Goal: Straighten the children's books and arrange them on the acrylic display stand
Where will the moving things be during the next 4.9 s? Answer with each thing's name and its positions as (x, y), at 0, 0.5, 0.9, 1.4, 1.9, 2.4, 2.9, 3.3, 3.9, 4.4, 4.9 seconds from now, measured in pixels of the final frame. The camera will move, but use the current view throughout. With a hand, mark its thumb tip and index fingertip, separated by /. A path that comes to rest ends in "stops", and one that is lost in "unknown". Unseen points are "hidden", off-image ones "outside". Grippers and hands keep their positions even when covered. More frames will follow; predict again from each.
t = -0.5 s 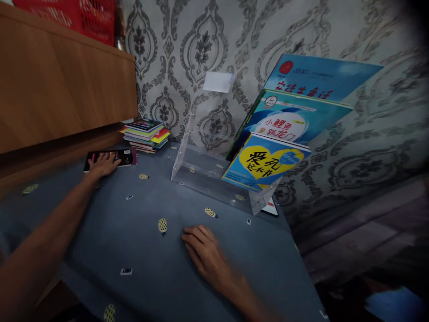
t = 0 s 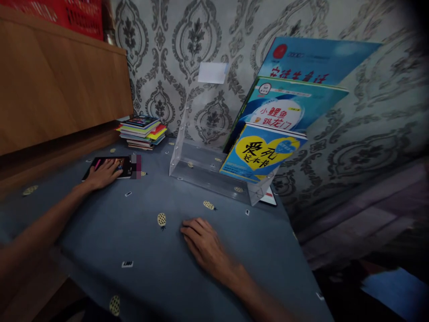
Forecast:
black and purple book with pink trim: (111, 168) (148, 197) (187, 213) (225, 238) (226, 239) (230, 247) (239, 257) (235, 254) (232, 238) (231, 238) (227, 233)
left hand: (120, 170)/(119, 162) (151, 204)/(156, 189) (188, 222)/(190, 204) (213, 246)/(229, 230) (222, 227)/(230, 210) (201, 222)/(208, 212) (227, 260)/(234, 242) (230, 270)/(235, 245) (224, 230)/(225, 217) (216, 215)/(217, 211) (209, 210)/(211, 208)
right hand: (185, 235)/(178, 234) (190, 230)/(183, 228) (218, 223)/(211, 217) (233, 222)/(226, 217) (231, 223)/(225, 218) (252, 214)/(246, 212) (259, 214)/(260, 222) (259, 214)/(256, 222) (250, 212)/(241, 207) (232, 218)/(224, 209) (212, 217)/(208, 206)

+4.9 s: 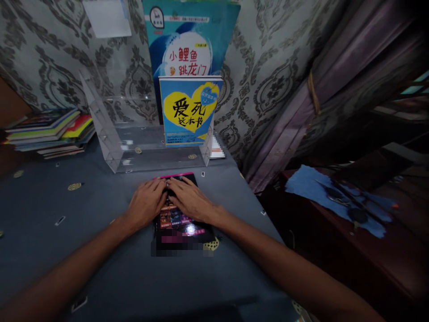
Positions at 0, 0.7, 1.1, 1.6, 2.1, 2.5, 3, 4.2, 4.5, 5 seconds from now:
black and purple book with pink trim: (181, 207) (179, 208) (179, 210) (179, 209) (181, 207) (179, 197) stops
left hand: (165, 191)/(168, 189) (167, 190)/(167, 188) (190, 192)/(195, 185) (193, 193)/(198, 187) (200, 251)/(205, 212) (198, 228)/(202, 202) (195, 227)/(204, 219) (156, 226)/(178, 195) (165, 232)/(180, 195) (168, 234)/(180, 197)
right hand: (170, 197)/(164, 188) (197, 183)/(188, 177) (201, 181)/(190, 171) (202, 182)/(189, 173) (199, 183)/(188, 175) (200, 180)/(189, 174) (199, 183)/(189, 176) (198, 185)/(188, 179) (197, 185)/(187, 179) (189, 194)/(181, 190)

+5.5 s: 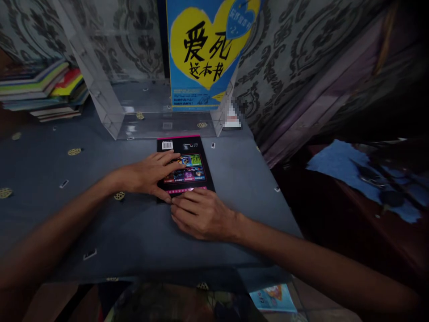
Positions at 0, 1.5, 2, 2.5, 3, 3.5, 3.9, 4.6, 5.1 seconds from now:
left hand: (172, 202)/(186, 168) (192, 203)/(213, 197) (183, 200)/(205, 200) (144, 207)/(173, 206) (155, 187)/(178, 186) (183, 180)/(207, 183) (186, 180)/(201, 181) (176, 155)/(180, 145) (175, 155)/(180, 145)
right hand: (171, 215)/(174, 213) (216, 180)/(212, 194) (213, 183)/(212, 195) (211, 186)/(208, 194) (211, 186)/(207, 194) (216, 177)/(206, 176) (214, 177)/(208, 183) (213, 180)/(207, 185) (188, 153)/(182, 145)

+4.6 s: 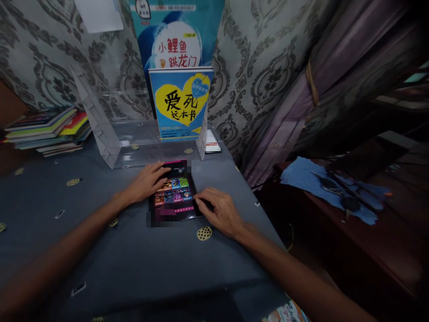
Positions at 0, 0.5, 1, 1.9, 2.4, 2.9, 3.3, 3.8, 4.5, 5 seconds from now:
black and purple book with pink trim: (174, 191) (176, 191) (175, 191) (175, 196) (173, 206) (173, 206) (175, 203) (180, 190) (156, 167) (172, 193)
left hand: (166, 178)/(170, 170) (166, 179)/(170, 170) (166, 179)/(170, 170) (164, 183)/(169, 174) (150, 203)/(164, 195) (144, 219)/(170, 221) (146, 210)/(167, 205) (159, 185)/(164, 184) (128, 156)/(144, 167) (157, 182)/(155, 185)
right hand: (197, 199)/(194, 204) (177, 176)/(172, 170) (183, 172)/(180, 165) (182, 176)/(178, 169) (182, 182)/(176, 175) (183, 183)/(178, 176) (184, 182)/(178, 176) (183, 180)/(179, 176) (180, 182)/(184, 190) (182, 179)/(188, 182)

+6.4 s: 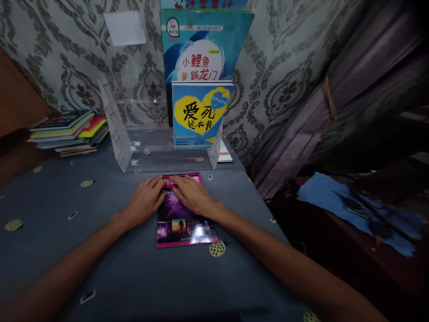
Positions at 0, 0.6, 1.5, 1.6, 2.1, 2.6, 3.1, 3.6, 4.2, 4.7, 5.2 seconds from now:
left hand: (165, 192)/(167, 185) (175, 187)/(173, 188) (192, 186)/(203, 186) (192, 186)/(203, 186) (191, 190)/(204, 190) (192, 201)/(205, 201) (190, 214)/(209, 212) (196, 224)/(213, 227) (190, 233)/(220, 244) (190, 236)/(220, 246) (200, 259)/(216, 244)
right hand: (174, 188)/(168, 179) (204, 172)/(198, 167) (205, 172)/(198, 167) (205, 172)/(198, 168) (203, 177)/(195, 170) (202, 181)/(194, 174) (199, 184)/(192, 176) stops

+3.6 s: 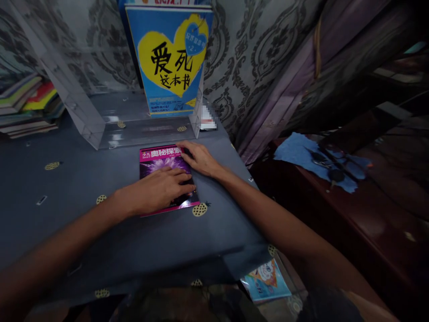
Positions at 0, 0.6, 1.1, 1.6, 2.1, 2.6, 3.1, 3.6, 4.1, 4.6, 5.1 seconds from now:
black and purple book with pink trim: (168, 179) (167, 177) (168, 178) (168, 178) (167, 177) (166, 171) stops
left hand: (179, 191)/(196, 192) (173, 200)/(202, 205) (173, 203)/(202, 207) (184, 220)/(199, 205) (177, 209)/(198, 200) (175, 200)/(195, 193) (177, 199)/(192, 192) (150, 166)/(156, 156) (147, 165)/(149, 152) stops
right hand: (181, 154)/(174, 147) (181, 154)/(173, 147) (181, 154)/(173, 147) (181, 153)/(173, 147) (179, 155)/(172, 150) (180, 156)/(172, 149) (177, 163)/(168, 157) (172, 167)/(165, 162) (145, 213)/(135, 203) (166, 170)/(159, 163) (176, 156)/(174, 145)

